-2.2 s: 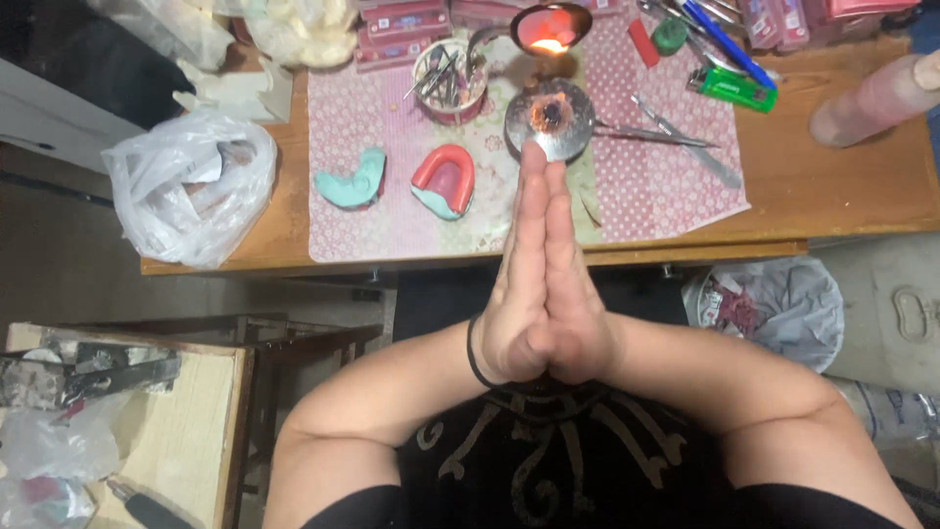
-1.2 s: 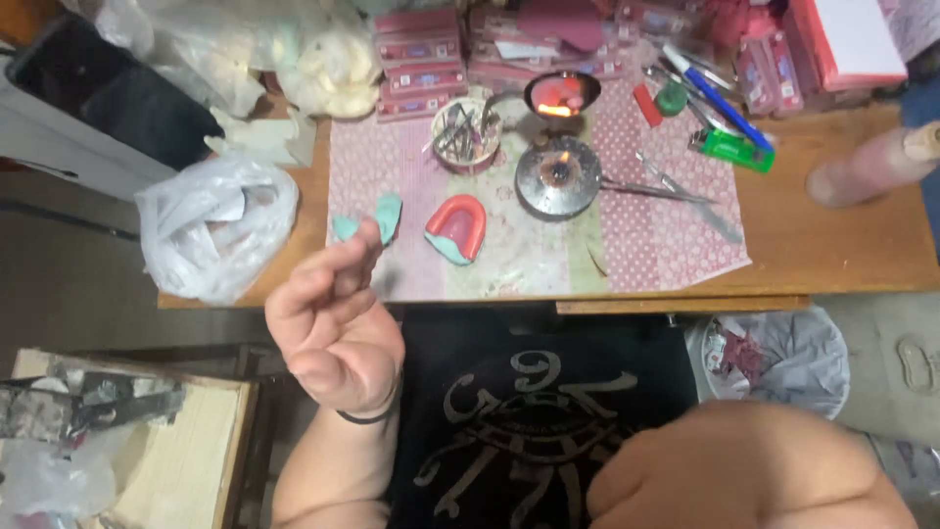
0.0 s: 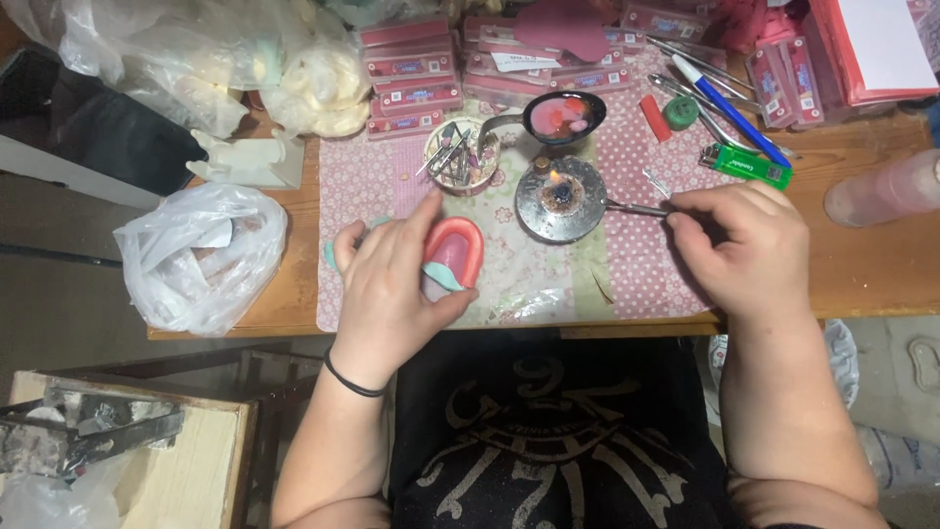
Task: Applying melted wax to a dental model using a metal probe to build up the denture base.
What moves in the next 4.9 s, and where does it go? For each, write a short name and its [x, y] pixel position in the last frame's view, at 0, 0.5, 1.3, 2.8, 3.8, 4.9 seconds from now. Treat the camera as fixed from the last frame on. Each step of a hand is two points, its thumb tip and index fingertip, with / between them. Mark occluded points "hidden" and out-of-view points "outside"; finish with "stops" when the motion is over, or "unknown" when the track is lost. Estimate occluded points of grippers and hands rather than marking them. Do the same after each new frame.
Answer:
dental model with red wax rim: [452, 254] [436, 249] [458, 202] [464, 203] [484, 242] [482, 249]
long metal probe: [658, 212] [685, 201] [743, 179] [661, 202] stops
flat-handled metal scalpel: [661, 188] [661, 188] [661, 188] [686, 247] [528, 261] [523, 262]
left hand: [468, 294]/[434, 200] [474, 286]/[408, 203] [490, 266]/[434, 157] [490, 248]/[443, 159] [506, 293]/[472, 175] [508, 301]/[479, 194]
right hand: [676, 211]/[678, 205] [730, 200]/[709, 195] [705, 276]/[746, 147] [724, 267]/[707, 251] [521, 284]/[580, 260] [518, 289]/[580, 267]

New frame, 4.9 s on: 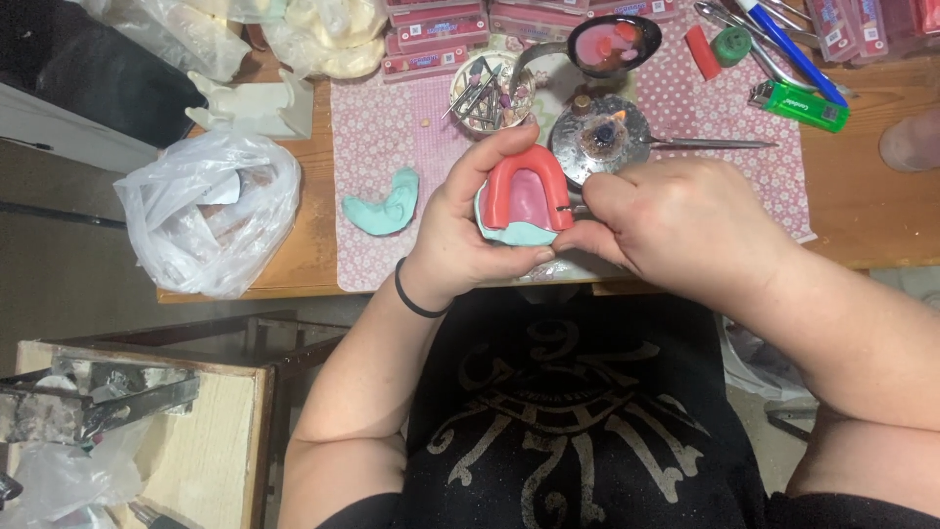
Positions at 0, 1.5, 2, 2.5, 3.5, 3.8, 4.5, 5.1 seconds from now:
dental model with red wax rim: [523, 197] [508, 177] [510, 178] [511, 181] [510, 230] [484, 191] [488, 196] [489, 197]
flat-handled metal scalpel: [579, 207] hidden hidden hidden hidden hidden [552, 206] [551, 206]
small red wax chunk: hidden [623, 181] [652, 28] [630, 46] stops
left hand: [554, 253]/[526, 133] [545, 230]/[484, 94] [547, 226]/[488, 101] [553, 228]/[492, 94] [548, 276]/[508, 170] [529, 222]/[460, 129] [529, 220]/[462, 138] [527, 220]/[466, 142]
right hand: [560, 241]/[627, 216] [600, 190]/[658, 199] [668, 29]/[733, 34] unknown

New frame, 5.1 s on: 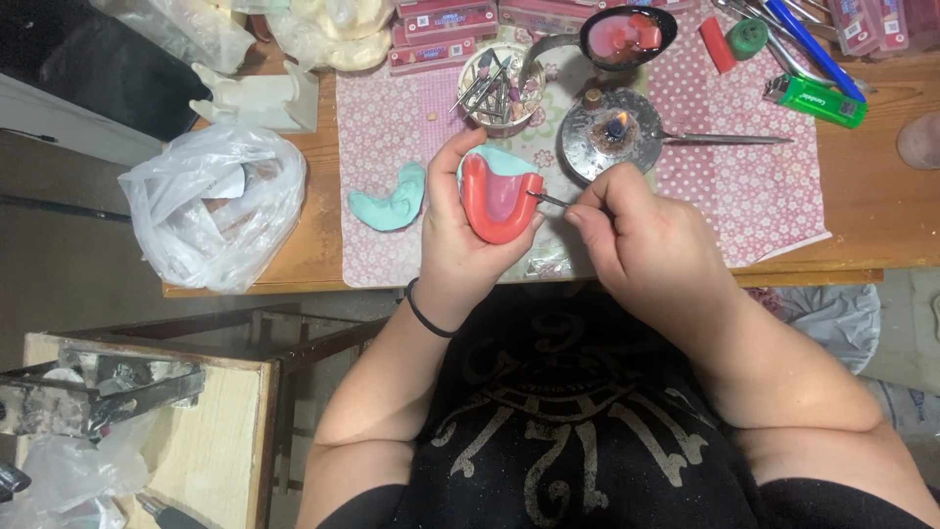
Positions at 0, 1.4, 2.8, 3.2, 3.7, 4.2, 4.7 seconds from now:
dental model with red wax rim: [499, 194] [506, 201] [489, 191] [500, 188] [559, 210] [553, 201] [527, 188]
flat-handled metal scalpel: [562, 203] [559, 201] [623, 212] [711, 144] [647, 208] [642, 194] [594, 186]
left hand: [538, 217]/[476, 137] [529, 232]/[486, 158] [532, 218]/[475, 141] [539, 225]/[480, 131] [589, 246]/[554, 143] [569, 245]/[573, 138] [536, 220]/[556, 137]
right hand: [577, 214]/[598, 211] [571, 205]/[590, 213] [611, 224]/[616, 211] [716, 163]/[721, 151] [608, 230]/[611, 208] [629, 205]/[631, 180] [604, 202]/[606, 191]

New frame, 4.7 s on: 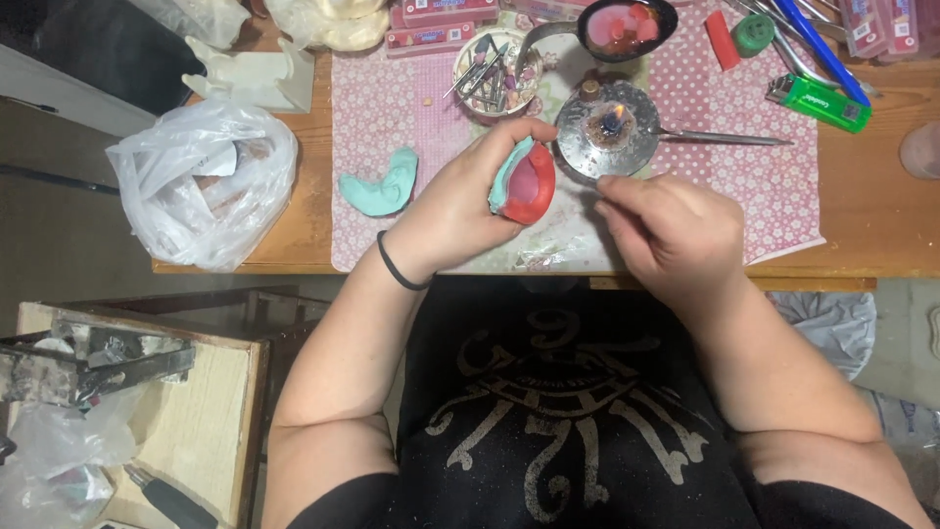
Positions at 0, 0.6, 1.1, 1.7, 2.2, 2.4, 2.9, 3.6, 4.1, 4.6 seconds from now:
flat-handled metal scalpel: [590, 182] [570, 178] [571, 178] [566, 178] [569, 181] [569, 183] [571, 193] [574, 209] [575, 218] [572, 227]
right hand: [600, 199]/[602, 188] [600, 197]/[584, 186] [600, 197]/[584, 185] [587, 189]/[595, 201] [590, 192]/[603, 210] [592, 193]/[606, 211] [598, 205]/[606, 218] [602, 219]/[598, 217] [599, 226]/[588, 217] [593, 234]/[575, 229]

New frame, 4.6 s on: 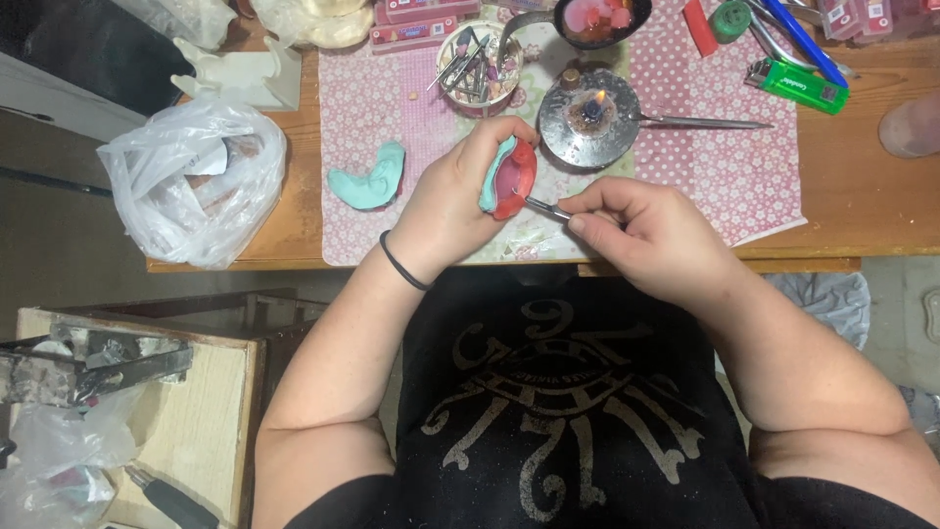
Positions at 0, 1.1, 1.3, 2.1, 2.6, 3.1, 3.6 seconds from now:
dental model with red wax rim: [508, 178] [517, 183] [516, 180] [504, 181] [504, 173] [511, 134] [500, 136]
flat-handled metal scalpel: [558, 215] [564, 222] [567, 224] [580, 195] [826, 87] hidden hidden
thin red wax strip: hidden hidden hidden [550, 198] [759, 100] hidden hidden
left hand: [512, 201]/[532, 125] [503, 201]/[534, 134] [504, 201]/[533, 133] [529, 221]/[533, 130] [537, 211]/[521, 121] [551, 182]/[504, 87] [530, 184]/[485, 83]
right hand: [578, 220]/[561, 216] [583, 231]/[566, 225] [587, 232]/[567, 222] [561, 202]/[553, 199] [771, 108]/[797, 90] unknown

